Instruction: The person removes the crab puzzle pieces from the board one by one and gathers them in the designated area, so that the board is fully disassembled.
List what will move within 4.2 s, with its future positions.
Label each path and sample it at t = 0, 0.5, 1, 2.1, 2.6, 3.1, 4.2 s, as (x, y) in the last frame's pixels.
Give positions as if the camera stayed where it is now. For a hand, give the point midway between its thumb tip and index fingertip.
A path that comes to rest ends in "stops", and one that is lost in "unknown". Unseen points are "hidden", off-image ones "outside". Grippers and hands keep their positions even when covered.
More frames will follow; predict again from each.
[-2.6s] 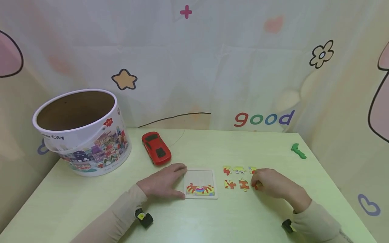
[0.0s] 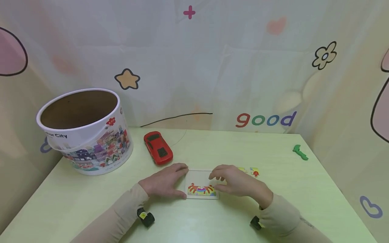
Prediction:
right hand: (212, 180) (201, 182) (197, 183) (195, 185) stops

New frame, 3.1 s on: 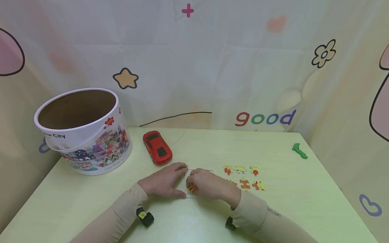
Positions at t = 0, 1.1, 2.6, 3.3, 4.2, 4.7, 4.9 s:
crab puzzle corner piece with red legs: (192, 188) (193, 187) (219, 184) (229, 188) (236, 197) (236, 200) (235, 200)
right hand: (193, 185) (194, 184) (215, 182) (225, 188) (233, 197) stops

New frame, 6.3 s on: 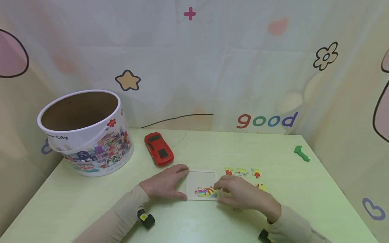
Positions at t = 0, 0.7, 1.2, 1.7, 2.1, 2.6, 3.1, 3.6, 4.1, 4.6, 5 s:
crab puzzle piece with rainbow stripes: (202, 192) (202, 192) (202, 192) (202, 191) (202, 191) (202, 191) (202, 191) (203, 189) (208, 187) (216, 186) (225, 186)
right hand: (216, 190) (206, 190) (203, 188) (202, 189) (203, 188) (202, 188) (203, 188) (203, 187) (207, 186) (214, 184) (222, 184)

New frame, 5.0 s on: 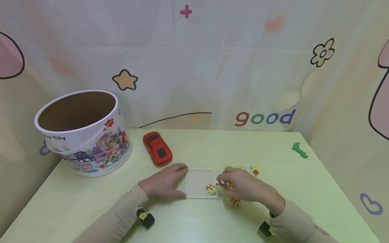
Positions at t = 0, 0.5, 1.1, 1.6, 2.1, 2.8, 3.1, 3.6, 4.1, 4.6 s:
crab puzzle piece with rainbow stripes: (224, 184) (229, 186) (239, 191) (246, 194) (249, 196) (250, 199) (249, 199) (249, 199) (248, 199) hidden
right hand: (221, 182) (226, 186) (235, 189) (241, 192) (244, 194) (246, 197) (245, 197) (246, 197) (239, 192) (225, 188)

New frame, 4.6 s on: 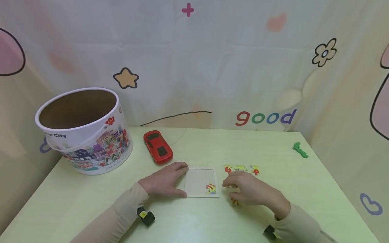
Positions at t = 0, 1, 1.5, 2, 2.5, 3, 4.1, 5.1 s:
yellow crab puzzle corner piece with blue patch: (211, 189) (211, 189) (211, 188) (211, 188) (212, 186) (216, 184) (235, 182) (257, 189)
right hand: (225, 187) (210, 186) (210, 187) (210, 187) (209, 185) (212, 184) (231, 184) (250, 190)

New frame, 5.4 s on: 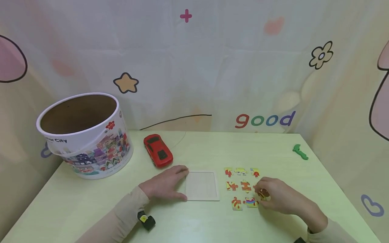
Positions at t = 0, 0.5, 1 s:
yellow crab puzzle corner piece with blue patch: (263, 194) (266, 198) (267, 200)
right hand: (254, 194) (259, 197) (259, 200)

